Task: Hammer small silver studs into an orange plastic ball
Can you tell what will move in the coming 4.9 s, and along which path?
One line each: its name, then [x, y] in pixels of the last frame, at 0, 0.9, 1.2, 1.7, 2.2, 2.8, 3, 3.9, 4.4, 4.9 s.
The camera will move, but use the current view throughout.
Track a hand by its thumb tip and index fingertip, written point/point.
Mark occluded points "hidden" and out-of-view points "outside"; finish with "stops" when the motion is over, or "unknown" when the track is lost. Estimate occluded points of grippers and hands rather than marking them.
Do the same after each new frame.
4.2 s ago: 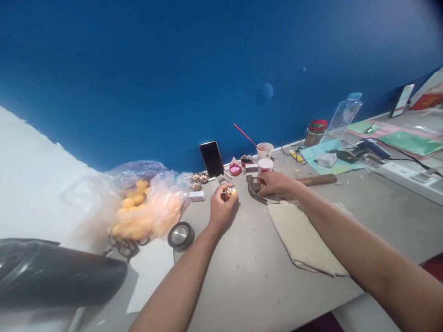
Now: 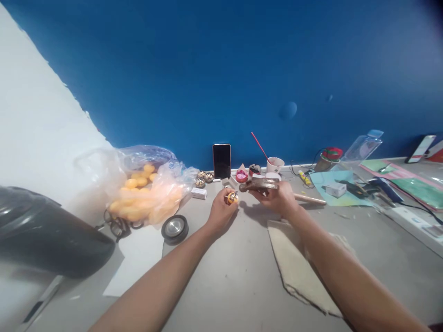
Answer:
claw hammer with wooden handle: [282, 192] [276, 199] [278, 199] [277, 202] [277, 201] [275, 202] [276, 199] [275, 201] [280, 198] [287, 201]
left hand: [238, 204]/[237, 195] [236, 203]/[234, 192] [235, 203]/[234, 192] [235, 204]/[234, 193] [237, 204]/[235, 193] [235, 203]/[236, 194] [236, 204]/[237, 194] [237, 204]/[234, 193] [235, 203]/[233, 193] [228, 193]/[229, 192]
right hand: [252, 193]/[254, 189] [244, 195]/[248, 191] [244, 193]/[249, 189] [244, 194]/[248, 191] [244, 194]/[249, 192] [243, 196]/[247, 196] [242, 196]/[248, 195] [242, 196]/[246, 191] [247, 193]/[251, 188] [260, 201]/[257, 200]

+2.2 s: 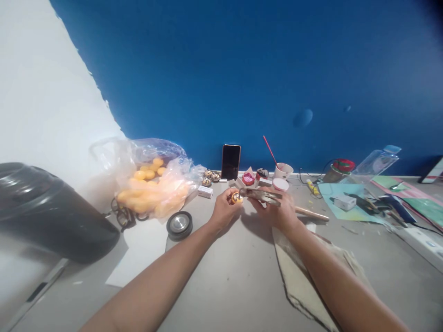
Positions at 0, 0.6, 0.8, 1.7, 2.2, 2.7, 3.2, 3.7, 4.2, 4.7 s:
orange ball with silver studs: [237, 198] [235, 198] [237, 198] [235, 196] [236, 197] [233, 197] [234, 196] [244, 201] [243, 199] [248, 212]
claw hammer with wooden handle: [286, 206] [284, 207] [285, 204] [284, 206] [289, 203] [294, 207] stops
left hand: [243, 205]/[242, 194] [242, 204]/[244, 195] [243, 205]/[244, 195] [244, 205]/[242, 194] [242, 204]/[240, 194] [236, 193]/[236, 192] [235, 188]/[237, 186] [242, 191]/[243, 189] [247, 199]/[245, 197] [251, 209]/[252, 208]
right hand: [252, 195]/[257, 194] [251, 198]/[255, 198] [250, 198]/[256, 197] [251, 197]/[254, 193] [255, 195]/[259, 190] [266, 204]/[263, 203] [255, 198]/[252, 199] [240, 208]/[239, 196] [247, 196]/[245, 195] [240, 180]/[238, 183]

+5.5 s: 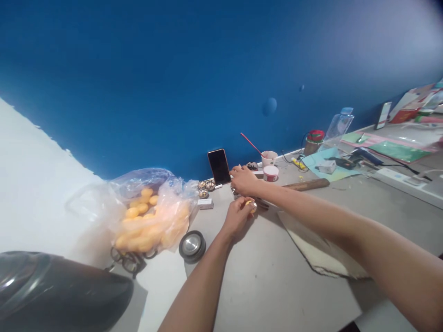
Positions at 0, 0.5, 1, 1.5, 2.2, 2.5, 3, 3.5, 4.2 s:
orange ball with silver studs: [251, 207] [251, 205] [253, 206] [246, 199] [240, 196] stops
small silver stud: hidden hidden hidden [234, 172] [251, 188] [251, 186] [251, 187] [247, 191] [245, 193]
left hand: [256, 204]/[256, 203] [255, 202]/[256, 203] [257, 201]/[255, 201] [248, 195]/[248, 195] [238, 194]/[240, 190] [239, 195]/[239, 188] [242, 196]/[238, 189] [244, 197]/[239, 190] [246, 197]/[240, 190]
right hand: [235, 186]/[235, 186] [236, 188]/[235, 190] [233, 185]/[232, 184] [231, 175]/[229, 176] [252, 183]/[251, 187] [252, 181]/[251, 186] [252, 185]/[250, 187] [248, 192]/[250, 194] [246, 194]/[248, 195]

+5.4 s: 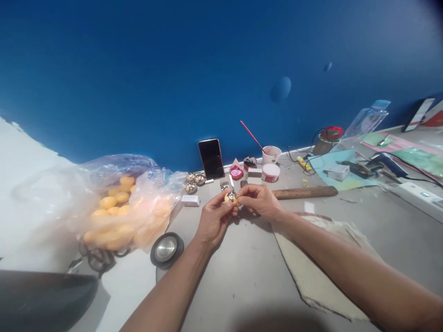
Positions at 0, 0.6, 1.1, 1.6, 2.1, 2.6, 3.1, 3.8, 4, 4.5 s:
claw hammer with wooden handle: [287, 194] [287, 194] [287, 194] [287, 194] [287, 194] [289, 194] [283, 199] [277, 202] [278, 203] [280, 208]
left hand: [235, 203]/[230, 191] [237, 203]/[234, 193] [239, 204]/[234, 192] [233, 199]/[234, 193] [225, 195]/[231, 190] [237, 207]/[230, 193] [232, 205]/[225, 192] [236, 207]/[231, 193] stops
right hand: [236, 200]/[238, 200] [237, 194]/[243, 199] [236, 200]/[241, 200] [237, 206]/[238, 204] [249, 193]/[248, 193] [257, 199]/[256, 196] [245, 196]/[250, 192] [241, 199]/[243, 196] [242, 199]/[243, 195] [240, 202]/[241, 199]

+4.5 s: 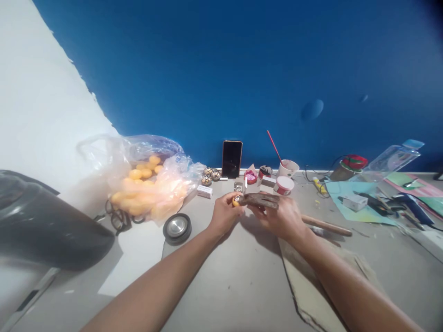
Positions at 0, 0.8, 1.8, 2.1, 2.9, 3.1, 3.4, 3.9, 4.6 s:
claw hammer with wooden handle: [293, 215] [291, 209] [295, 216] [291, 212] [294, 206] [295, 214] [295, 213] [289, 208] [290, 215]

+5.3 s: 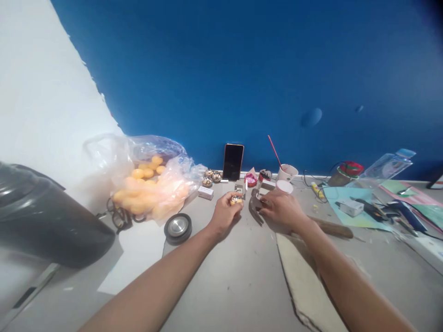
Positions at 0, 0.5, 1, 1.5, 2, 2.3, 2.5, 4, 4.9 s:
orange ball with silver studs: [237, 200] [231, 199] [234, 200] [235, 200] [235, 201] [236, 202] [236, 205] [246, 197] [245, 198]
small silver stud: hidden hidden hidden hidden [243, 190] [250, 197] stops
left hand: [245, 204]/[242, 197] [232, 190]/[234, 194] [234, 189]/[236, 194] [235, 189]/[237, 195] [241, 199]/[240, 199] [250, 201]/[248, 197] [254, 202]/[249, 202] [249, 199]/[246, 190] [250, 200]/[246, 191]
right hand: [263, 205]/[264, 204] [246, 185]/[246, 188] [240, 187]/[242, 185] [240, 186]/[242, 186] [243, 191]/[246, 195] [249, 199]/[253, 204] [248, 201]/[252, 206] [251, 197]/[252, 199] [249, 198]/[249, 200]

